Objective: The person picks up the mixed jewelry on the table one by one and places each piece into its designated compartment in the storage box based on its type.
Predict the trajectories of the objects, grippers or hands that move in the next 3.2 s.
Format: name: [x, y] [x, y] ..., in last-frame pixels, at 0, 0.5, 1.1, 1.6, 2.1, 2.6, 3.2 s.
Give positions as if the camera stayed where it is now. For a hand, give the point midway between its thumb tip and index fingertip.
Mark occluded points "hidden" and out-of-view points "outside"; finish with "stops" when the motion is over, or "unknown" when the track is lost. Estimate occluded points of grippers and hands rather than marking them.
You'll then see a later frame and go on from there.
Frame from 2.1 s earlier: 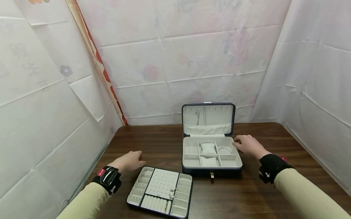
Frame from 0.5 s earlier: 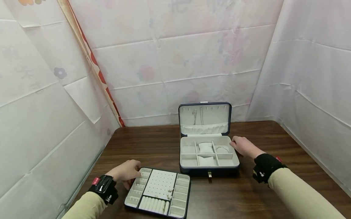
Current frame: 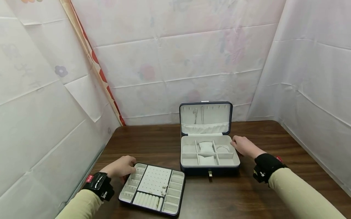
white divided jewelry tray with navy rim: [152, 188] [147, 174] [146, 161] [149, 153] stops
left hand: [130, 170] [122, 162] [118, 154] [120, 150] [119, 150] [117, 151] [115, 150]
right hand: [228, 146] [228, 145] [228, 145] [228, 145] [221, 147] [211, 142] [185, 142]

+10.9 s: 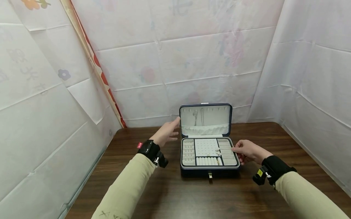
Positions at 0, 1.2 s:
left hand: [174, 120] [174, 105]

